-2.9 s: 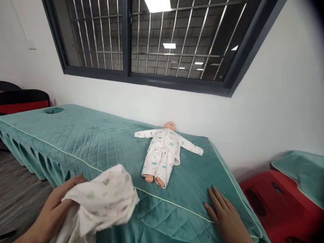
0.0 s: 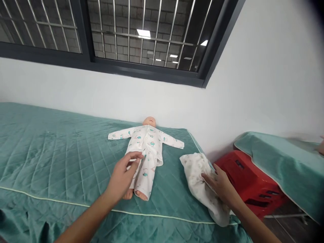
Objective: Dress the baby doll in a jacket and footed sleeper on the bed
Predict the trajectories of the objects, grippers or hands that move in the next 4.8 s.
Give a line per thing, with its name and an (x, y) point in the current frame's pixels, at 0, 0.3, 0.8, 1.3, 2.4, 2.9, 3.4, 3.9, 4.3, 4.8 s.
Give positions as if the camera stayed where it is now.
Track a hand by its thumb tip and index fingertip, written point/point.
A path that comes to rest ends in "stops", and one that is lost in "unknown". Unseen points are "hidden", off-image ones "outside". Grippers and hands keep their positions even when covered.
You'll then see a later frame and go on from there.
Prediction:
cream sleeper with green prints: (204, 184) (203, 168) stops
left hand: (139, 159)/(142, 156) (142, 132)/(144, 128) (148, 125)/(151, 124) (148, 125)/(151, 124) (147, 125)/(151, 124) (147, 125)/(151, 124) (148, 125)/(151, 125) (148, 125)/(151, 127) (148, 126)/(149, 130) (148, 128)/(150, 130)
right hand: (205, 171)/(207, 162) (179, 141)/(183, 132) (150, 129)/(152, 125) (149, 129)/(149, 125) (148, 128)/(150, 124) (148, 129)/(146, 123) (149, 128)/(149, 126) (150, 128)/(151, 125) (151, 128)/(152, 126) unknown

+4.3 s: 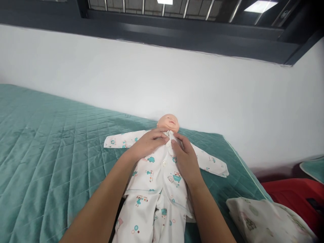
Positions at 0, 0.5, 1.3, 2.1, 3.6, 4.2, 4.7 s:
left hand: (169, 139)/(170, 145) (168, 143)/(171, 145) (168, 145)/(171, 145) (170, 144)/(168, 147) (164, 144)/(168, 144) (164, 165)/(168, 166) (162, 166)/(166, 166)

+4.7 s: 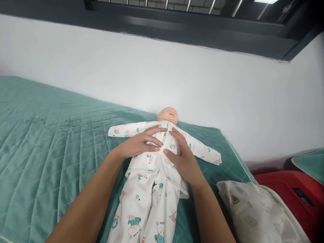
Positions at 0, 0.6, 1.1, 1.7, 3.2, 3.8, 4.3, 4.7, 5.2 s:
left hand: (161, 149)/(165, 150) (161, 149)/(165, 150) (162, 149)/(165, 149) (161, 149)/(165, 148) (159, 134)/(157, 138) (147, 128)/(143, 127) (129, 129)/(134, 124) (144, 129)/(149, 124) (136, 125)/(142, 123)
right hand: (166, 149)/(170, 132) (165, 149)/(169, 133) (165, 147)/(171, 133) (165, 147)/(170, 133) (177, 139)/(182, 138) (188, 140)/(190, 140) (200, 150)/(197, 142) (189, 143)/(183, 135) (186, 145)/(191, 137)

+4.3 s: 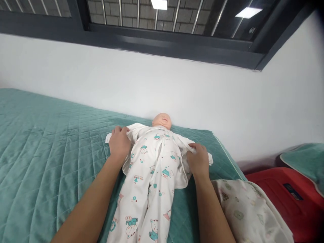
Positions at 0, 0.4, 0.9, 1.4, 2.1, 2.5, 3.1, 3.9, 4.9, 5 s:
baby doll: (155, 157) (155, 157) (155, 157) (155, 157) (155, 157) (156, 160) (157, 160) (165, 156) (157, 156) (154, 156)
white baby jacket with teal prints: (157, 148) (157, 149) (156, 149) (157, 149) (153, 149) (149, 150) (150, 151) (143, 152) (146, 152) (146, 152)
left hand: (126, 135)/(130, 130) (139, 134)/(145, 129) (132, 131)/(138, 129) (127, 133)/(135, 129) (135, 136)/(138, 127) (133, 129)/(133, 124) (129, 130)/(132, 126) (125, 135)/(130, 129) (131, 136)/(134, 127) (129, 135)/(133, 129)
right hand: (192, 151)/(190, 144) (181, 146)/(176, 138) (180, 147)/(184, 140) (180, 147)/(183, 139) (146, 131)/(145, 120) (136, 133)/(137, 129) (136, 136)/(133, 130) (150, 129)/(148, 124) (172, 132)/(171, 127) (182, 144)/(183, 137)

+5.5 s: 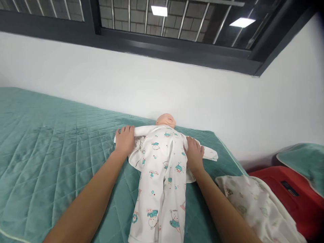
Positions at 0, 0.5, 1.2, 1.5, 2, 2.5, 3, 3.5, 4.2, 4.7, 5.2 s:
baby doll: (163, 154) (163, 154) (158, 151) (153, 148) (153, 149) (153, 149) (152, 146) (151, 147) (160, 147) stops
white baby jacket with teal prints: (163, 150) (178, 152) (184, 163) (184, 163) (185, 165) (187, 166) (188, 163) (189, 163) (190, 156) stops
white baby pants with teal prints: (160, 185) (160, 185) (160, 185) (160, 185) (160, 185) (160, 185) (160, 185) (160, 185) (160, 185) (160, 185) (159, 175)
left hand: (131, 135)/(134, 128) (156, 134)/(160, 132) (187, 146)/(187, 142) (181, 141)/(182, 138) (186, 148)/(185, 144) (189, 149)/(187, 146) (192, 146)/(186, 140) (189, 145)/(186, 139) (164, 131)/(163, 129) (145, 131)/(145, 135) (151, 132)/(151, 126)
right hand: (186, 145)/(186, 136) (194, 145)/(195, 140) (192, 145)/(191, 143) (196, 146)/(194, 142) (195, 145)/(194, 143) (198, 145)/(195, 144) (204, 145)/(199, 143) (206, 146)/(205, 143) (200, 139)/(197, 137) (176, 141)/(176, 149) (177, 140)/(175, 143)

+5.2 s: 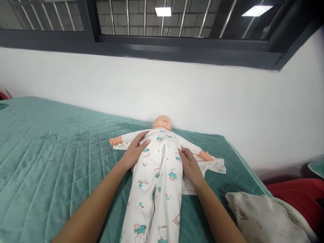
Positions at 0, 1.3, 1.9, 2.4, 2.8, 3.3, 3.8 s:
white baby pants with teal prints: (155, 189) (148, 196) (147, 205) (151, 211) (149, 218) outside outside
left hand: (149, 140)/(149, 133) (148, 149)/(154, 148) (156, 147)/(152, 156) (153, 146)/(147, 159) (152, 147)/(145, 160) (138, 162)/(131, 178) (141, 167)/(135, 178)
right hand: (179, 148)/(177, 151) (179, 149)/(181, 144) (160, 159)/(161, 153) (158, 164)/(163, 167) (161, 161)/(168, 170) (165, 162)/(173, 174) (169, 166)/(177, 180)

